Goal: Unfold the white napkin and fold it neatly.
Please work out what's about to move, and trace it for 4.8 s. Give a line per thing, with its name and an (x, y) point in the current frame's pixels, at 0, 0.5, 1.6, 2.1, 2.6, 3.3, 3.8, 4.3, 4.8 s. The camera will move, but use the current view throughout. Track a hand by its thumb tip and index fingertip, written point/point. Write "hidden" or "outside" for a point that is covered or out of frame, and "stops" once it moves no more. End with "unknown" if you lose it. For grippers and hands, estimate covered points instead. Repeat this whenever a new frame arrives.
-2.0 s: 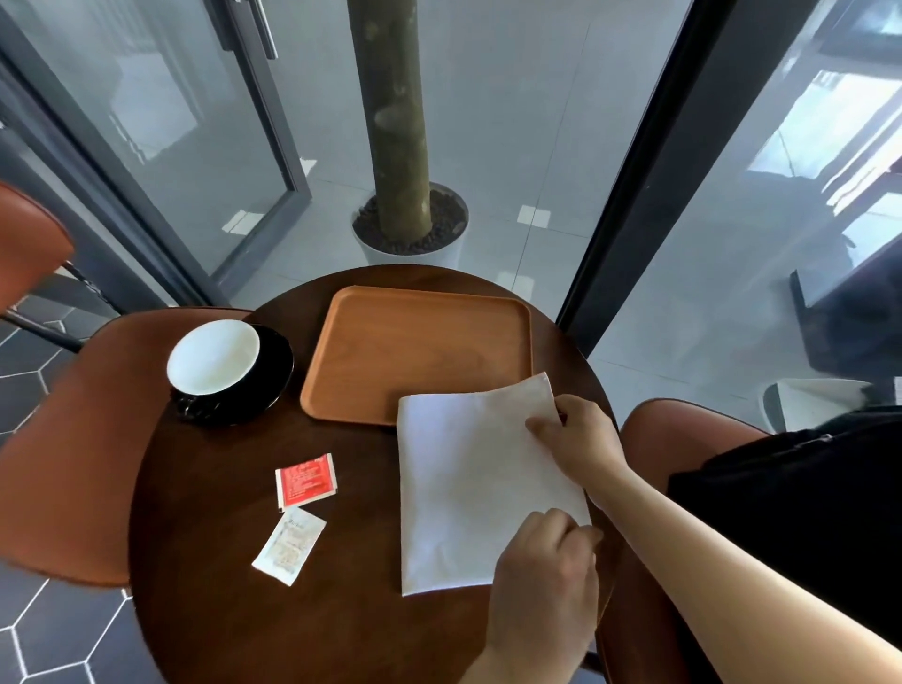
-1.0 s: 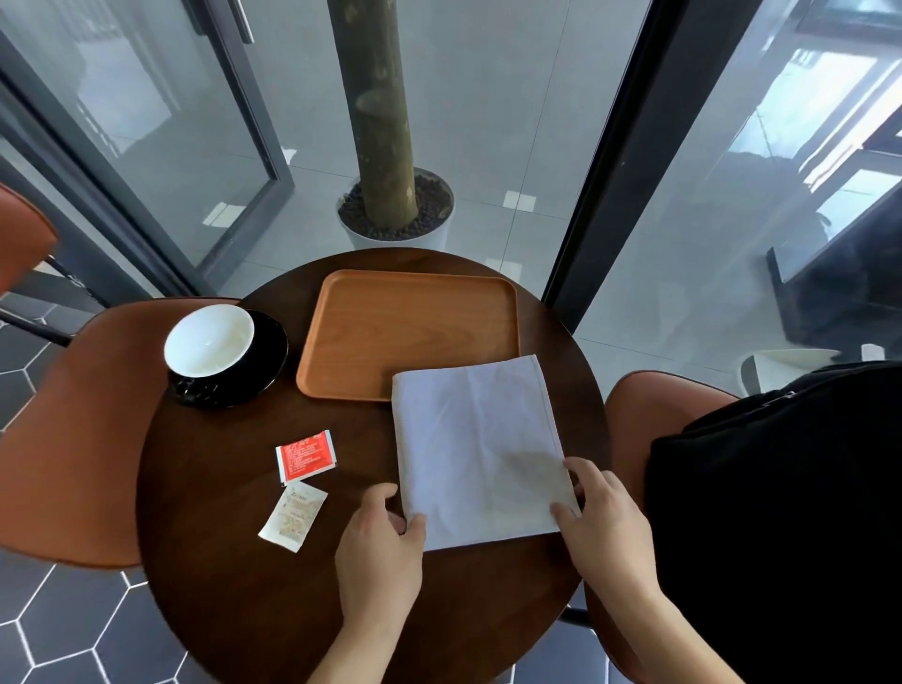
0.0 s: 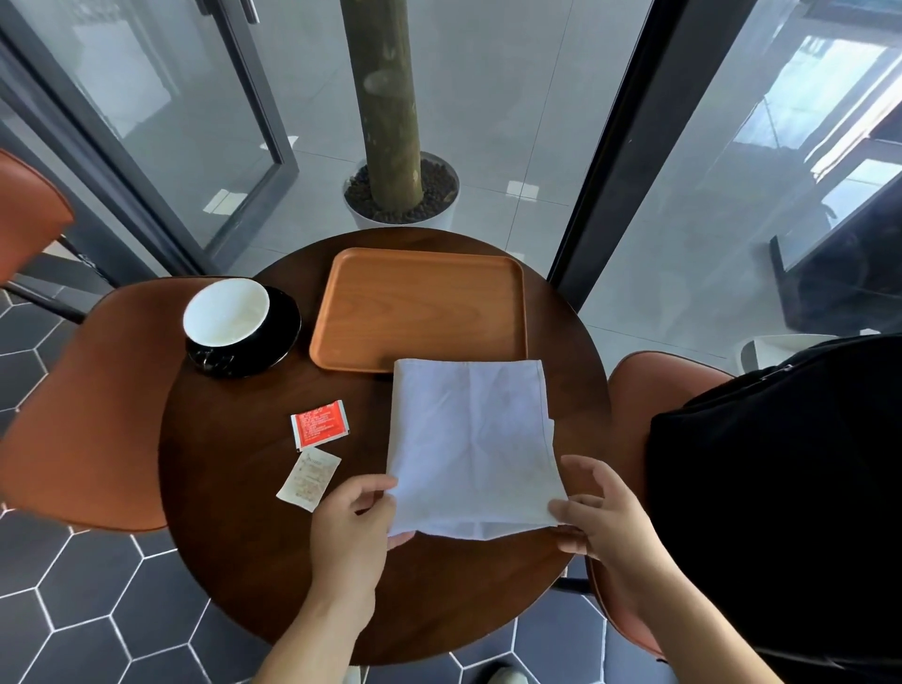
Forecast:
white cloth napkin: (472, 447) (458, 473) (457, 486) (459, 487) (455, 472) (459, 470) (458, 470) (478, 467) (461, 473)
left hand: (389, 501)/(400, 481) (381, 557)/(381, 516) (388, 568)/(401, 539) (412, 538)/(399, 489) (396, 485)/(374, 445) (445, 483)/(415, 427) (443, 479)/(410, 426) (402, 492)/(353, 473) (394, 485)/(401, 492)
right hand: (550, 506)/(556, 466) (532, 568)/(536, 518) (549, 516)/(538, 498) (540, 466)/(531, 447) (527, 429)/(528, 406) (468, 473)/(486, 419) (474, 475)/(490, 417) (422, 457)/(436, 413) (437, 442)/(438, 405)

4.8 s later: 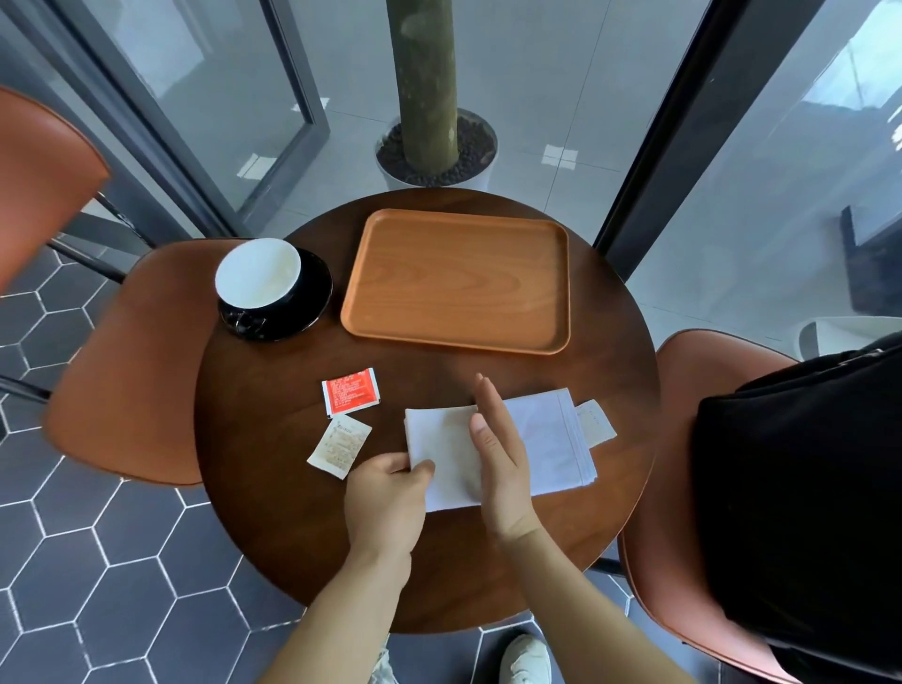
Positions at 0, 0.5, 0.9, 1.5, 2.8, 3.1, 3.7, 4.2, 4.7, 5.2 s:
white cloth napkin: (496, 450) (477, 449) (507, 440) (523, 425) (536, 442) (521, 444) (533, 443) (530, 436) (481, 393) (413, 353)
left hand: (425, 458)/(432, 465) (416, 448)/(421, 450) (459, 426)/(455, 414) (572, 460)/(570, 457) (551, 454)/(516, 395) (507, 458)/(473, 420) (513, 449)/(502, 439) (511, 419)/(490, 392) (455, 415)/(419, 359) (390, 374)/(374, 327)
right hand: (472, 416)/(473, 378) (520, 427)/(510, 414) (558, 464)/(560, 446) (565, 396)/(570, 440) (553, 443)/(554, 401) (550, 441)/(553, 397) (552, 438)/(559, 390) (560, 414)/(560, 408) (516, 404)/(534, 371) (445, 368)/(459, 337)

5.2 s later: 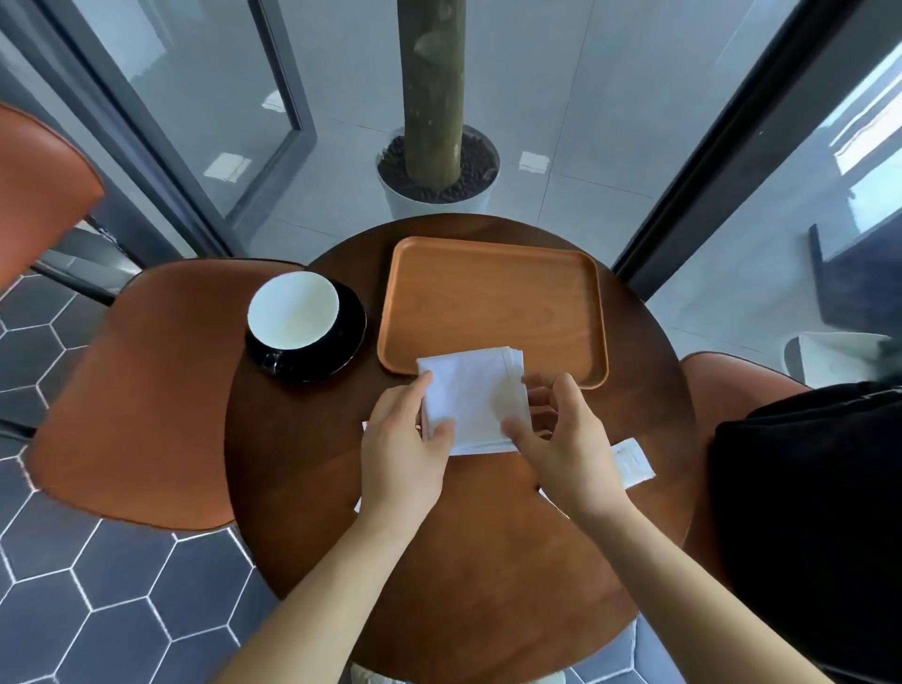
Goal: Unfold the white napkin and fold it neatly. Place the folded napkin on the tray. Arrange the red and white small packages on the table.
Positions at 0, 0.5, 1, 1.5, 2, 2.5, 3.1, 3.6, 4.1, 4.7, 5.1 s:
white cloth napkin: (474, 401) (459, 337) (450, 314) (447, 308) (442, 291) (439, 271) (439, 266) (438, 265) (439, 274) stops
red packet: (398, 433) (398, 433) (398, 433) (398, 433) (398, 433) (398, 433) (398, 433) (398, 433) (398, 433) (424, 432) (453, 441)
red packet: (569, 493) (569, 493) (569, 493) (569, 493) (569, 493) (569, 493) (569, 493) (569, 493) (569, 493) (522, 477) (475, 474)
white and brown sugar packet: (386, 490) (386, 490) (386, 490) (386, 490) (386, 490) (386, 490) (386, 490) (386, 490) (386, 490) (426, 494) (459, 503)
white and brown sugar packet: (630, 463) (630, 463) (630, 463) hidden hidden hidden hidden hidden hidden (555, 448) (508, 445)
left hand: (447, 421)/(427, 371) (434, 347)/(419, 306) (431, 325)/(424, 290) (436, 350)/(440, 338) (435, 328)/(439, 315) (430, 302)/(437, 291) (429, 306)/(436, 293) (434, 310)/(439, 289) (417, 386)/(421, 360) (431, 494)/(407, 423) (450, 518)/(424, 448)
right hand: (507, 415)/(523, 385) (485, 353)/(500, 323) (479, 332)/(484, 302) (473, 338)/(466, 339) (473, 326)/(460, 321) (467, 309)/(454, 301) (461, 300)/(454, 297) (465, 296)/(455, 290) (497, 356)/(487, 332) (533, 475)/(561, 434) (524, 497)/(541, 446)

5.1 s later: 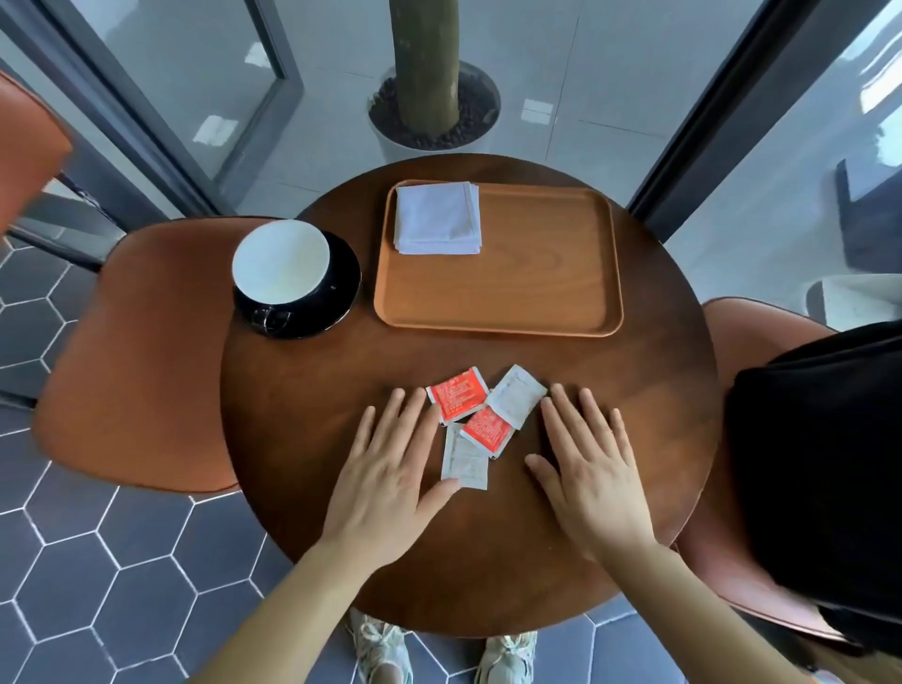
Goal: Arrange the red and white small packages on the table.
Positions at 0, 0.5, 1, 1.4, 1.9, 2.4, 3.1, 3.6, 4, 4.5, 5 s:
red packet: (458, 395) (460, 393) (461, 392) (463, 391) (475, 381) (480, 376) (433, 370) (430, 396) (410, 392) (416, 387) (406, 386)
red packet: (488, 429) (488, 429) (488, 429) (488, 429) (486, 420) (541, 398) (519, 396) (489, 381) (492, 379) (489, 371) (433, 374)
white and brown sugar packet: (516, 396) (494, 386) (491, 383) (539, 401) (524, 409) (506, 418) stops
left hand: (457, 472)/(428, 403) (461, 428)/(442, 380) (470, 413)/(454, 371) (476, 484)/(449, 445) (466, 421)/(456, 385) (481, 408)/(484, 364) (411, 360)/(409, 353) (420, 415)/(421, 385) (410, 421)/(392, 387) (425, 402)/(397, 378) (395, 404)/(394, 369)
right hand: (534, 449)/(552, 397) (516, 440)/(529, 405) (497, 407)/(504, 383) (547, 426)/(551, 411) (489, 426)/(496, 411) (563, 394)/(556, 397) (538, 384)/(530, 381) (507, 372)/(507, 363) (490, 385)/(506, 358) (489, 372)/(492, 373) (447, 371)/(445, 356)

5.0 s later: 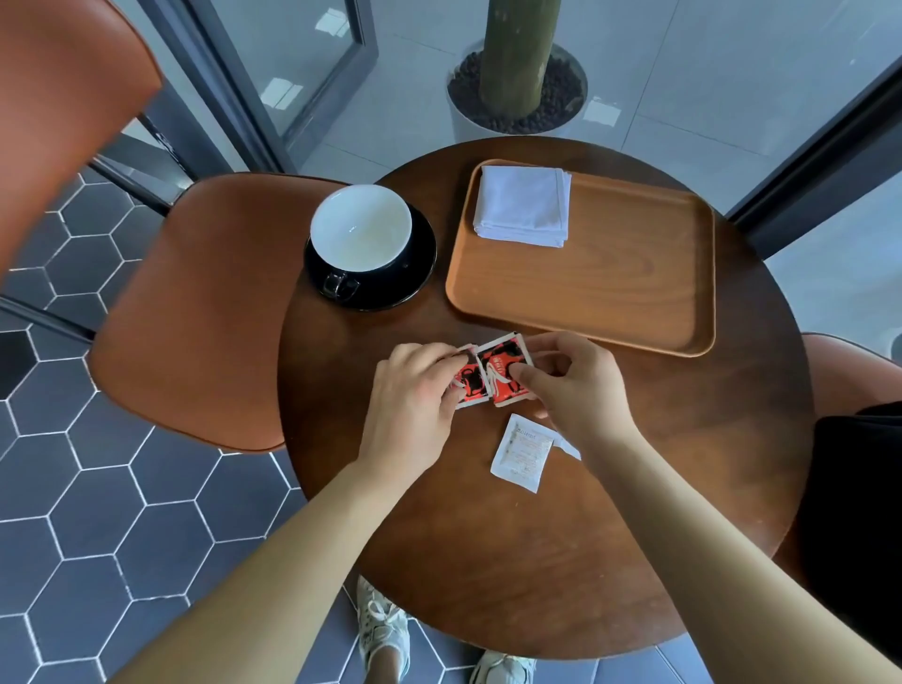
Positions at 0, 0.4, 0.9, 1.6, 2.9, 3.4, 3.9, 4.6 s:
red packet: (469, 377) (459, 376) (462, 378) (478, 376) (484, 288) stops
red packet: (505, 369) (467, 375) (466, 377) (479, 373) (485, 286) stops
white and brown sugar packet: (521, 453) (521, 453) (521, 453) (521, 453) (521, 453) (521, 453) (526, 450) (498, 421)
white and brown sugar packet: (567, 444) (567, 444) (567, 444) (567, 444) (567, 444) (567, 444) (594, 427) (608, 428)
left hand: (455, 394)/(459, 356) (430, 389)/(425, 345) (446, 375)/(426, 347) (466, 368)/(464, 343) (447, 373)/(438, 338) (448, 372)/(437, 337) (549, 452)/(533, 386) (489, 444)/(504, 427)
right hand: (518, 368)/(519, 352) (479, 372)/(488, 367) (476, 368)/(491, 368) (493, 362)/(492, 354) (498, 261)/(505, 269) (533, 285)/(526, 272) (584, 424)/(597, 377) (595, 446)/(609, 434)

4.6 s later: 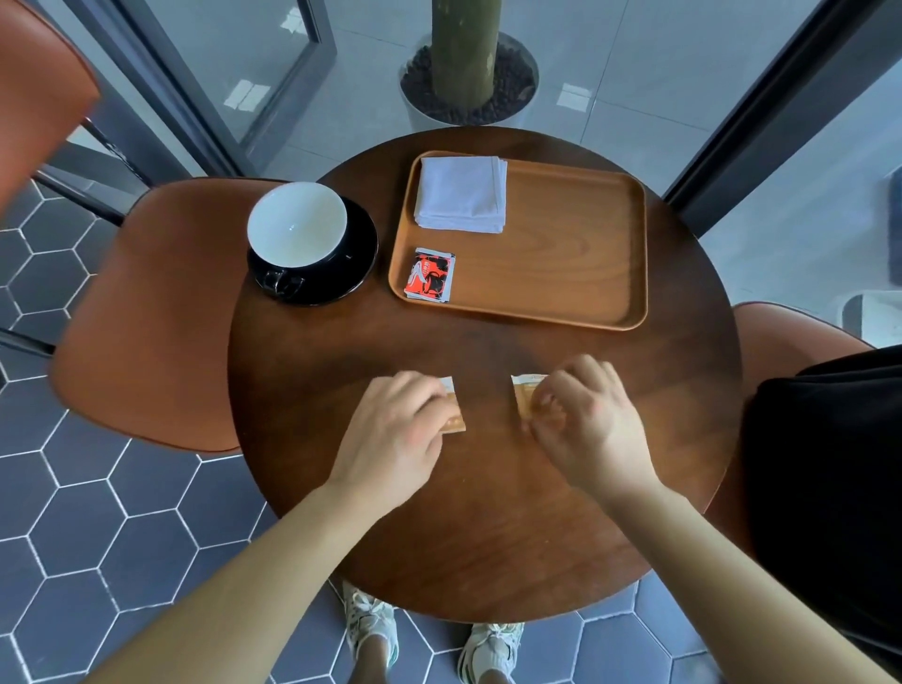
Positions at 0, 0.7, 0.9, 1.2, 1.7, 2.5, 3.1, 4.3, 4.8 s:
white and brown sugar packet: (447, 405) (440, 399) (446, 396) (446, 396) (445, 396) (439, 395) (445, 404) (487, 284) (483, 282)
white and brown sugar packet: (531, 401) (531, 397) (531, 402) (528, 399) (525, 398) (450, 402) (433, 394) (476, 273) (473, 270)
left hand: (435, 427)/(447, 409) (433, 420)/(428, 395) (440, 420)/(438, 391) (433, 415)/(431, 391) (433, 416)/(427, 390) (425, 419)/(416, 394) (415, 422)/(417, 398) (415, 375)/(389, 338) (413, 373)/(391, 338)
right hand: (535, 421)/(545, 408) (540, 409)/(555, 361) (542, 411)/(546, 374) (538, 398)/(551, 366) (536, 403)/(544, 388) (468, 383)/(481, 392) (452, 382)/(461, 383) (490, 274)/(504, 275) (487, 263)/(502, 267)

